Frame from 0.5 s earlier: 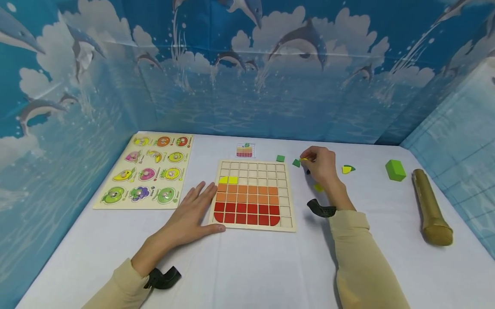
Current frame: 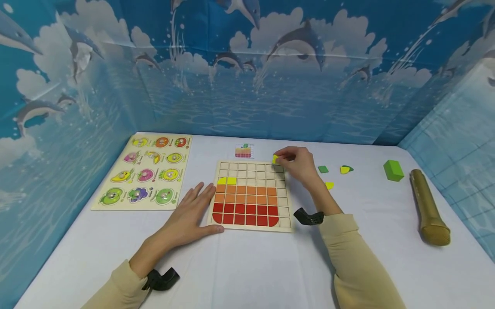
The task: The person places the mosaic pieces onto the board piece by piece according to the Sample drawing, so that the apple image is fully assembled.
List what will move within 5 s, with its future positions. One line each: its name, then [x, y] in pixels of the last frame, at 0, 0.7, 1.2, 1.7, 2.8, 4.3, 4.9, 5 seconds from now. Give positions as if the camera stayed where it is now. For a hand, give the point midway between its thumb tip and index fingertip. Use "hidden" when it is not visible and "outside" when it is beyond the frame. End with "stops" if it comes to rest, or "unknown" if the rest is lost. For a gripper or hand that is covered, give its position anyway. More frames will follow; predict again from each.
yellow wavy-edged tile: [275, 159] [243, 180] stops
yellow wavy-edged tile: [329, 185] [329, 185] [329, 185] [329, 185] [329, 185] [289, 175] [252, 182] [251, 182]
right hand: [283, 158] [251, 178] [249, 178] [262, 177] [333, 186] [297, 171] [261, 177] [260, 178]

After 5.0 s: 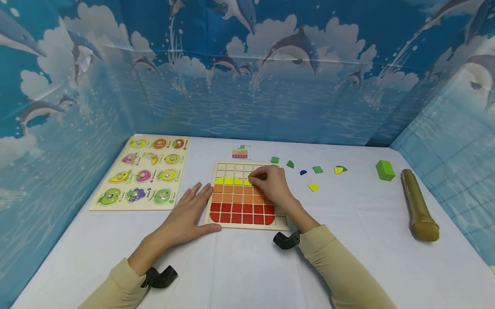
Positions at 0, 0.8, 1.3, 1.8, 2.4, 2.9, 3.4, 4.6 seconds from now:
yellow wavy-edged tile: [313, 186] hidden hidden [307, 184] [267, 178] [257, 182] stops
right hand: [256, 178] [295, 177] [318, 185] [312, 185] [272, 179] [264, 182] [268, 178] [347, 167]

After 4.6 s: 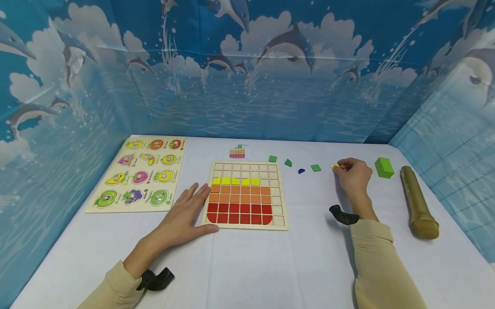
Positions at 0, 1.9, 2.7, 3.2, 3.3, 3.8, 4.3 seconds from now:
yellow rounded tile: [336, 167] [319, 158] [266, 181] stops
right hand: [346, 165] [326, 157] [274, 177] [269, 180] [269, 180] [291, 167] [306, 170]

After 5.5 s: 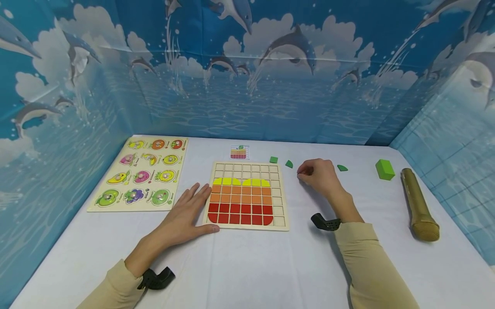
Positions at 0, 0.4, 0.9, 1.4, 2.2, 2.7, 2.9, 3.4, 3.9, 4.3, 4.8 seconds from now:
dark blue semicircle tile: [299, 173] [298, 172] [283, 169] [255, 167] [237, 174] stops
green square tile: [274, 160] [274, 160] [274, 160] [274, 160] [274, 160] [274, 159] [274, 159] [274, 159] [273, 159] [269, 156] [251, 170]
right hand: [306, 174] [306, 172] [290, 168] [263, 167] [242, 170] [256, 164] [269, 161] [282, 157] [282, 157] [277, 154] [259, 166]

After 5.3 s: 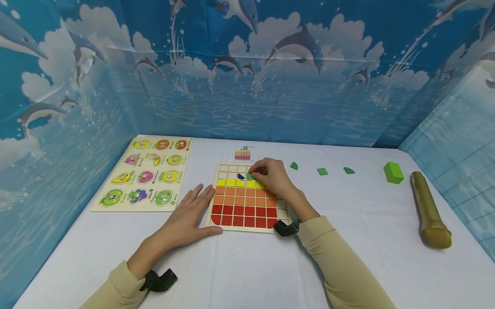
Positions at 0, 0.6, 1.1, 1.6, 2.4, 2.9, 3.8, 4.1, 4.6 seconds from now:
green quarter-circle tile: [294, 166] [295, 164] [295, 162] [291, 162] [259, 165] [250, 169] stops
right hand: [258, 173] [271, 163] [299, 161] [297, 161] [266, 161] [258, 163] [286, 160] [308, 161] [328, 168]

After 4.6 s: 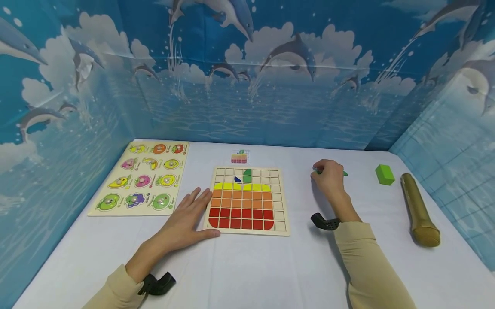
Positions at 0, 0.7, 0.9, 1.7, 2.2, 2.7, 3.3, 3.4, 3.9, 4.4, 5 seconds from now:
green square tile: [319, 171] [300, 170] [290, 171] [255, 172] stops
right hand: [322, 170] [307, 169] [296, 169] [262, 170] [263, 172] [276, 169] [309, 168] [314, 167] [343, 162] [349, 171] [344, 169]

